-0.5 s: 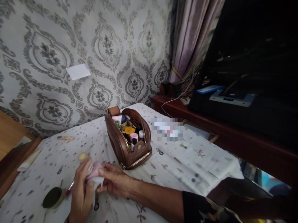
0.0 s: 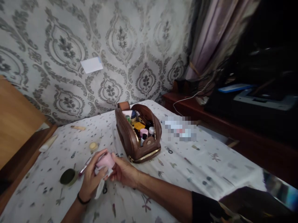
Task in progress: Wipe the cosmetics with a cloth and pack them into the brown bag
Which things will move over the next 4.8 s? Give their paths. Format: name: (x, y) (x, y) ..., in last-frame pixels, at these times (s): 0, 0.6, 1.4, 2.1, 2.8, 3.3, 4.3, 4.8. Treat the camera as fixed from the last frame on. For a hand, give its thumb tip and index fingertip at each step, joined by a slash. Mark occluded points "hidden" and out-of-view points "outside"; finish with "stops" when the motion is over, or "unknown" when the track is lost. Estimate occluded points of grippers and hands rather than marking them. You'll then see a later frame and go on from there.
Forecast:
pink round cosmetic jar: (106, 162) (100, 165) (118, 170) (104, 165) (103, 167) (103, 166) (105, 160) (114, 164)
white wiping cloth: (102, 181) (99, 179) (103, 181) (106, 182) (97, 183) (102, 179) (97, 170) (105, 170)
left hand: (106, 164)/(106, 152) (100, 163)/(103, 157) (115, 172)/(114, 157) (110, 167)/(104, 157) (92, 157)/(95, 166) (102, 160)/(103, 153) (86, 154)/(92, 148) (108, 169)/(110, 153)
right hand: (113, 151)/(103, 167) (105, 163)/(101, 167) (111, 152)/(109, 165) (105, 159)/(104, 166) (107, 157)/(103, 166) (100, 177)/(103, 158) (102, 166)/(104, 156) (118, 148)/(103, 160)

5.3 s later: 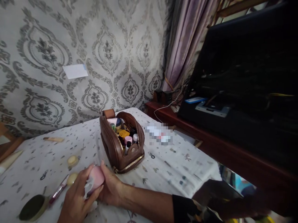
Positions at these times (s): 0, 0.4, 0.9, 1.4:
pink round cosmetic jar: (96, 177) (93, 174) stops
white wiping cloth: (89, 186) (85, 185) (85, 181) (84, 182)
left hand: (99, 184)/(94, 166) (88, 181)/(88, 165) (92, 178)/(87, 163) (86, 181)/(88, 165)
right hand: (99, 158)/(82, 173) (100, 160)/(84, 183) (98, 161)/(80, 184) (99, 161)/(84, 175)

